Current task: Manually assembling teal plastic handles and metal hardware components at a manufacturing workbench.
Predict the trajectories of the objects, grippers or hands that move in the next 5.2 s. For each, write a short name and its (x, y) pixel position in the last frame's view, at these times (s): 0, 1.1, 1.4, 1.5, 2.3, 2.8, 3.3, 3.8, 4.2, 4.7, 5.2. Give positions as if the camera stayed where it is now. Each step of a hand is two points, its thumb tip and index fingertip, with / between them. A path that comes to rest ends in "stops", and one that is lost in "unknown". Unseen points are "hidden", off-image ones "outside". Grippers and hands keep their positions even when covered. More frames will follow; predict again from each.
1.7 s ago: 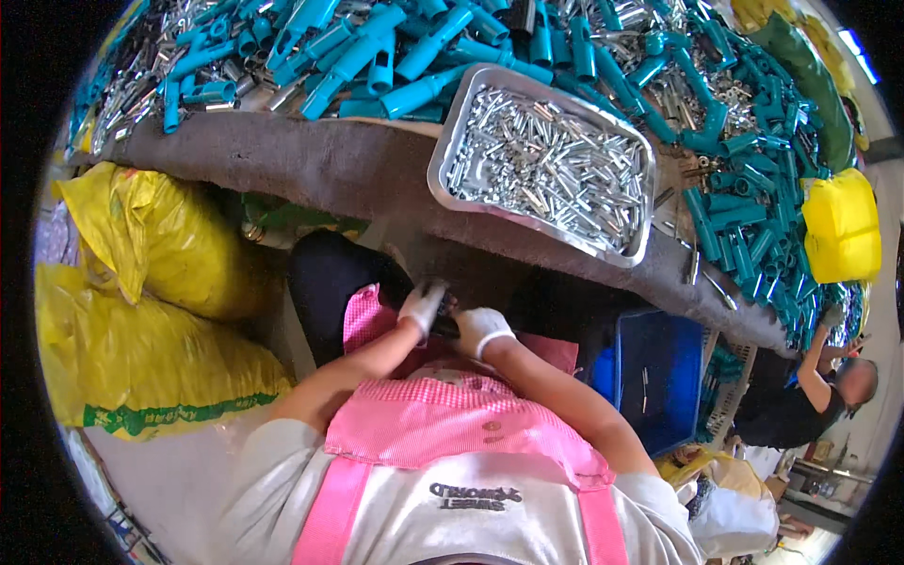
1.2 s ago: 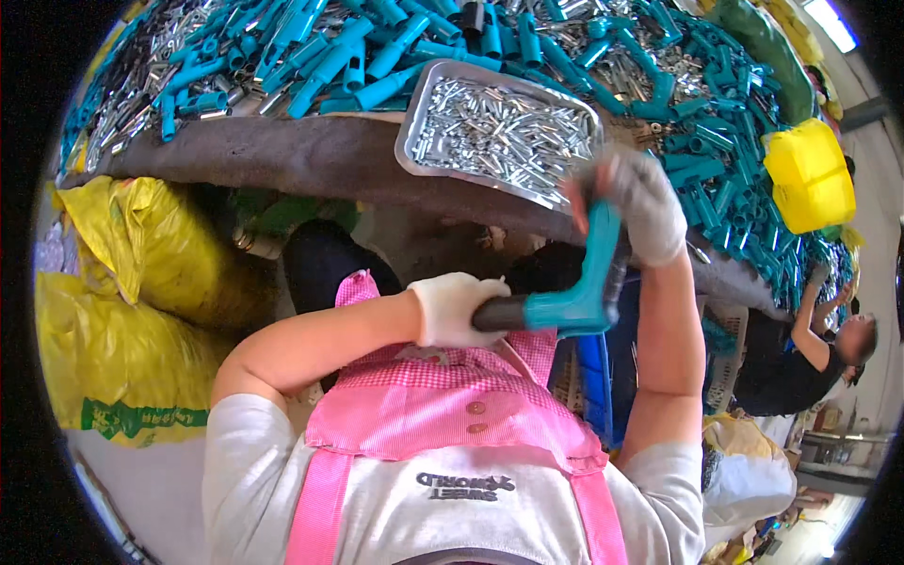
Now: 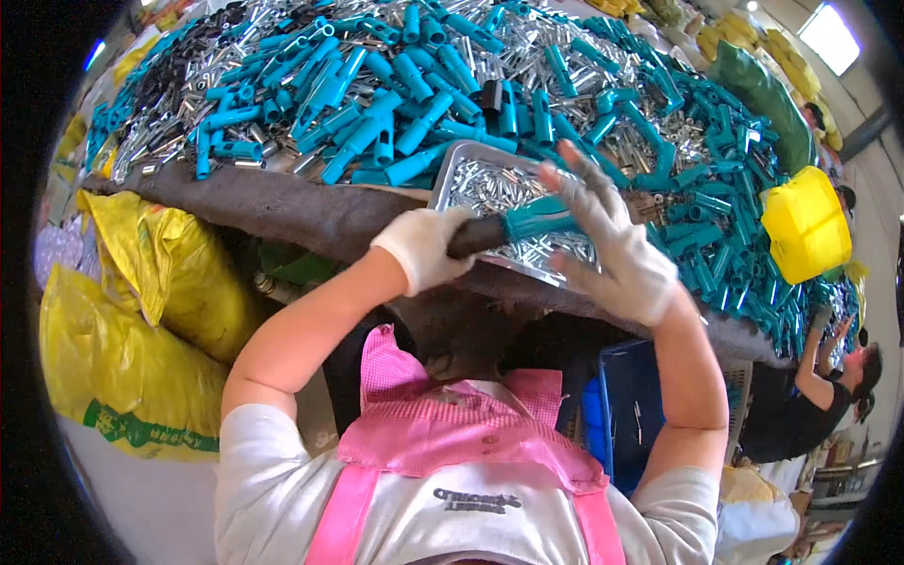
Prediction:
teal pistol-grip handle with black trim: (554, 215) (625, 211) (594, 233) (596, 226) (622, 218) (646, 214) (637, 220) (627, 221) (636, 222) (639, 232) (639, 232)
black plastic sleeve: (477, 234) (537, 211) (545, 206) (565, 207) (568, 186) (570, 187) (573, 201) (542, 180) (550, 106) (470, 91) (448, 105)
teal plastic tube: hidden hidden hidden hidden hidden hidden hidden hidden (510, 155) (509, 138) (490, 145)
slotted metal cylinder shaft: hidden hidden (432, 151) (448, 154) (454, 127) (459, 133) (458, 155) (457, 175) (474, 194) (534, 180) (518, 187)
left hand: (481, 265)/(484, 230) (521, 228)/(533, 203) (520, 210)/(538, 185) (537, 208)/(553, 180) (544, 166)/(568, 161) (535, 174)/(568, 155) (554, 221)/(575, 185) (528, 208)/(525, 178) (571, 138)/(545, 143) (501, 91)/(498, 110) (479, 100)/(480, 118)
right hand: (569, 259)/(570, 163) (624, 233)/(604, 219) (601, 262)/(606, 207) (599, 242)/(603, 201) (635, 233)/(637, 201) (676, 192)/(679, 175) (653, 205)/(640, 186) (643, 245)/(652, 226) (646, 219)/(650, 203) (549, 210)/(548, 197) (538, 226)/(556, 202)

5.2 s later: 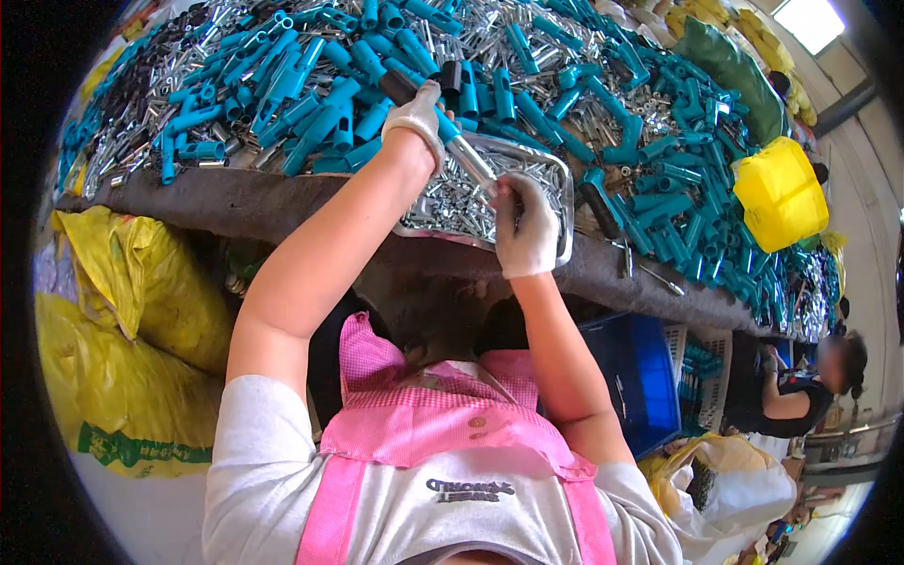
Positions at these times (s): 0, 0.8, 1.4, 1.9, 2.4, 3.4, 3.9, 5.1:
black plastic sleeve: (400, 89) (378, 95) (362, 106) (447, 78) (539, 174) hidden hidden hidden
teal plastic tube: (444, 126) (425, 128) (404, 136) (434, 130) (487, 175) (485, 190) (465, 193) (493, 131)
slotted metal cylinder shaft: (473, 164) (462, 166) (453, 173) (424, 172) (428, 187) (437, 226) (424, 220) (455, 178)
left hand: (431, 81)/(432, 99) (411, 88)/(413, 102) (402, 93)/(407, 106) (451, 102)/(445, 96) (471, 198)/(474, 166) (454, 186)/(470, 218) (454, 169)/(470, 192) (456, 171)/(462, 185)
right hand: (496, 200)/(513, 176) (484, 197)/(499, 178) (483, 203)/(500, 177) (514, 182)/(528, 162) (550, 164)/(548, 157) (503, 135)/(502, 159) (493, 140)/(478, 149) (529, 102)/(519, 105)

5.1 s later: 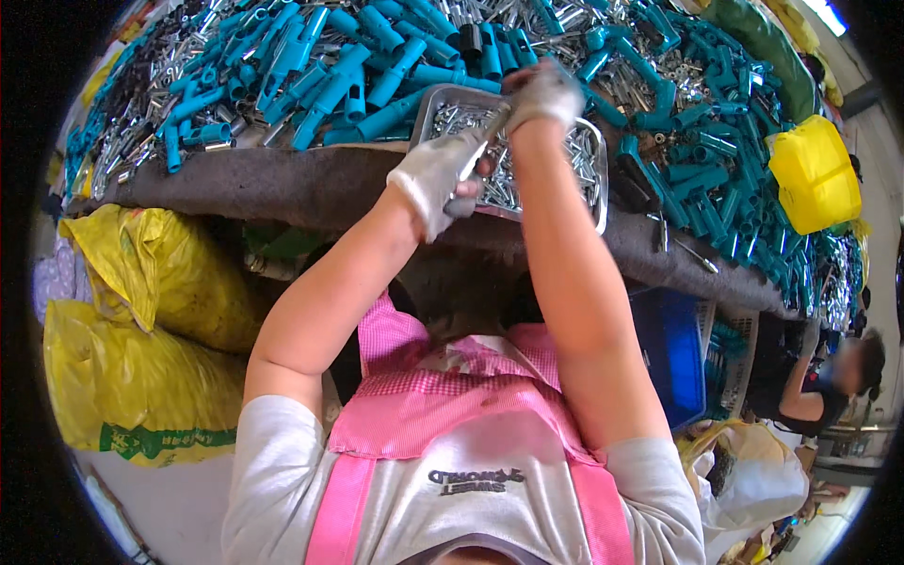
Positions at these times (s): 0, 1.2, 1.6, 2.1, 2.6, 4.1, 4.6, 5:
slotted metal cylinder shaft: (480, 144) (477, 154) (396, 167) (461, 204) (406, 187) hidden (365, 140) (413, 219)
thin metal rod: hidden hidden hidden hidden hidden hidden (454, 115) (454, 257)
left hand: (481, 136)/(488, 152) (453, 164)/(466, 153) (397, 159)/(415, 151) (456, 213)/(471, 205) (397, 145)/(406, 146) (286, 118)/(275, 113) (288, 144)/(302, 137) (379, 187)/(398, 187)
right hand: (558, 63)/(547, 66) (548, 103)/(534, 110) (568, 111)/(572, 115) (498, 156)/(485, 149) (426, 232)/(425, 211) (339, 46)/(346, 35) (412, 113)/(421, 115) (448, 265)/(459, 253)

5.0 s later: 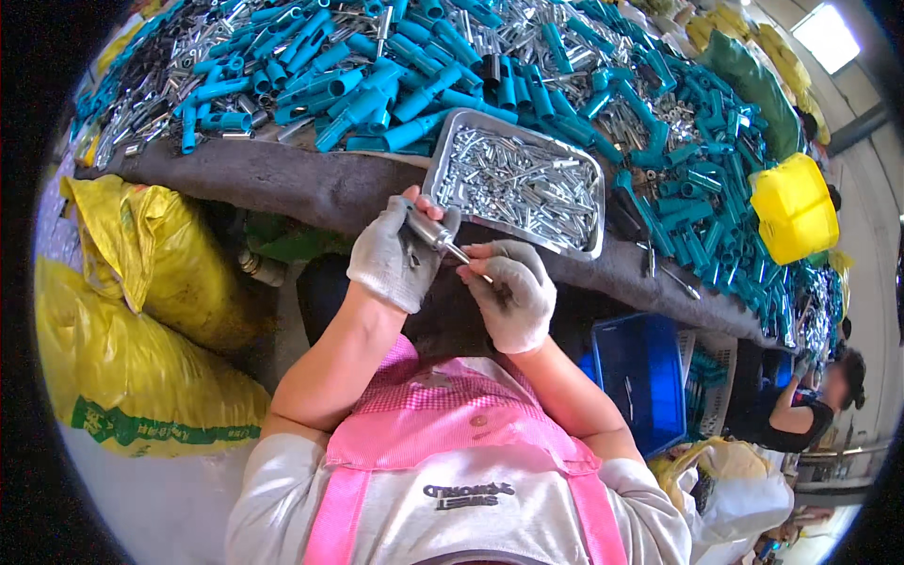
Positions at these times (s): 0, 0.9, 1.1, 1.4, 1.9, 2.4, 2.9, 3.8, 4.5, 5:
slotted metal cylinder shaft: (428, 230) (469, 228) (402, 156) (391, 169) (371, 196) (342, 154) (342, 154) hidden hidden hidden
thin metal rod: (472, 264) hidden hidden hidden hidden hidden (549, 184) (511, 208) (480, 220) (484, 215)
small metal plunger: hidden hidden hidden hidden hidden hidden (487, 211) (473, 238) (453, 258) (460, 257)
left hand: (401, 196)/(420, 197) (456, 242)/(468, 223) (407, 173)/(411, 146) (417, 156)/(418, 118) (452, 163)/(464, 138) (422, 128)/(437, 107) (483, 206)/(493, 201) (469, 232)/(491, 227) (447, 251)/(464, 253) (451, 254)/(471, 252)
right hand: (464, 272)/(478, 261) (567, 173)/(568, 160) (579, 175)/(584, 165) (574, 175)/(572, 166) (557, 176)/(554, 169) (553, 180)/(544, 170) (552, 182)/(543, 180) (520, 206)/(513, 204) (558, 174)/(551, 166) (565, 160)/(566, 151)

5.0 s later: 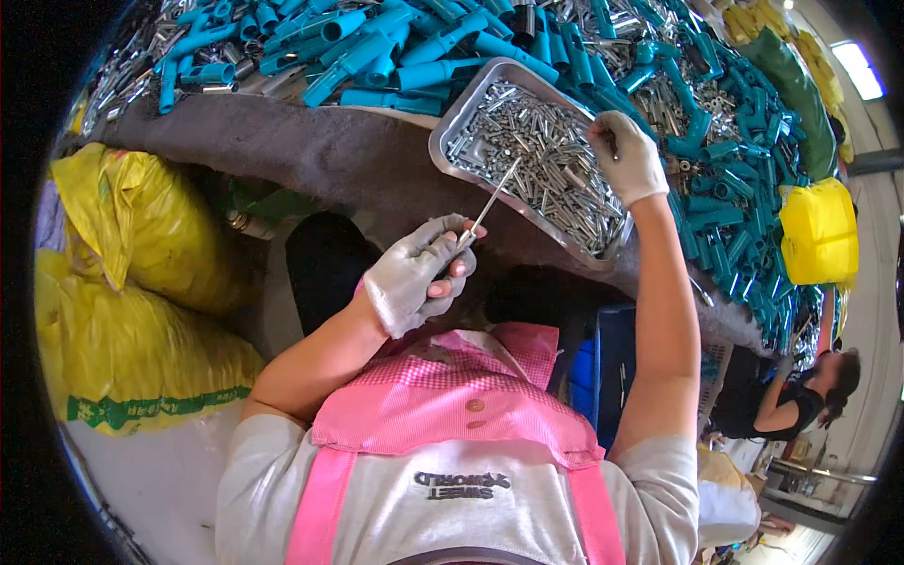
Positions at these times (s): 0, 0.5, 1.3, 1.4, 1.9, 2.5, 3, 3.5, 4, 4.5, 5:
thin metal rod: (496, 195) (499, 208) (505, 217) (503, 215) (505, 226) (505, 235) (639, 277) (643, 365) (633, 388) (635, 383) (602, 279)
small metal plunger: (463, 243) (465, 254) (474, 260) (471, 259) (477, 263) (476, 276) (587, 288) (600, 353) (591, 370) (593, 366) (577, 298)
left hand: (454, 240)/(477, 237) (458, 250)/(477, 248) (467, 256)/(487, 254) (462, 257)/(483, 255) (466, 264)/(486, 257) (467, 284)/(483, 270) (465, 295)/(477, 276) (459, 318)/(458, 308) (480, 306)/(479, 298) (507, 288)/(506, 281) (463, 277)/(459, 266)
right hand: (593, 136)/(595, 126) (586, 144)/(584, 136) (577, 137)/(574, 128) (581, 137)/(579, 127) (498, 272)/(501, 265) (489, 281)/(484, 274) (605, 289)/(595, 276) (612, 360)/(607, 352) (591, 376)/(601, 369) (591, 369)/(600, 362) (567, 299)/(576, 301)

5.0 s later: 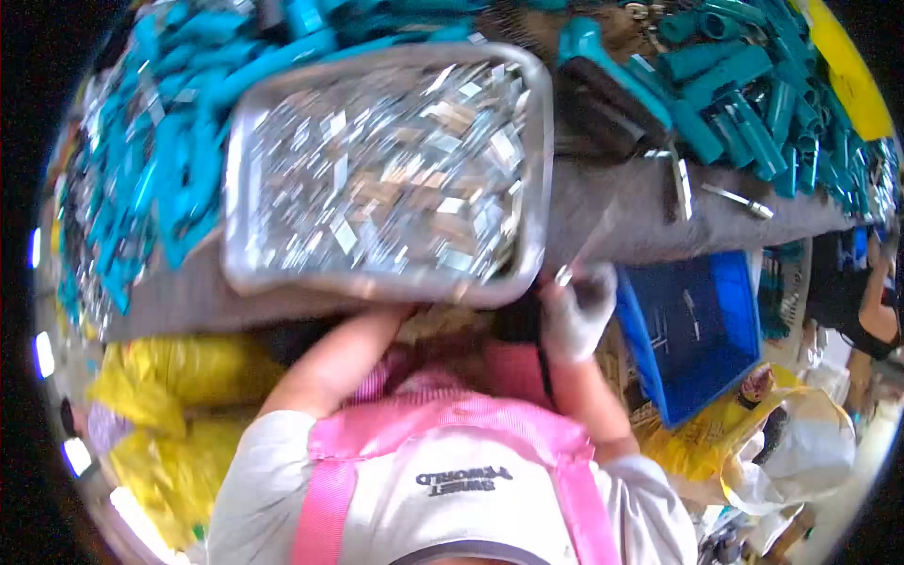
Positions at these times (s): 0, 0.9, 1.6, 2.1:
thin metal rod: (593, 237) (526, 376) (521, 370) (514, 360)
small metal plunger: (564, 277) (566, 370) hidden hidden
left hand: (466, 259)/(460, 245) (430, 413)/(455, 383) (439, 397)/(472, 367) (441, 404)/(475, 367)
right hand: (548, 285)/(563, 281) (582, 376)/(575, 365) (556, 374)/(546, 360) (505, 380)/(501, 352)

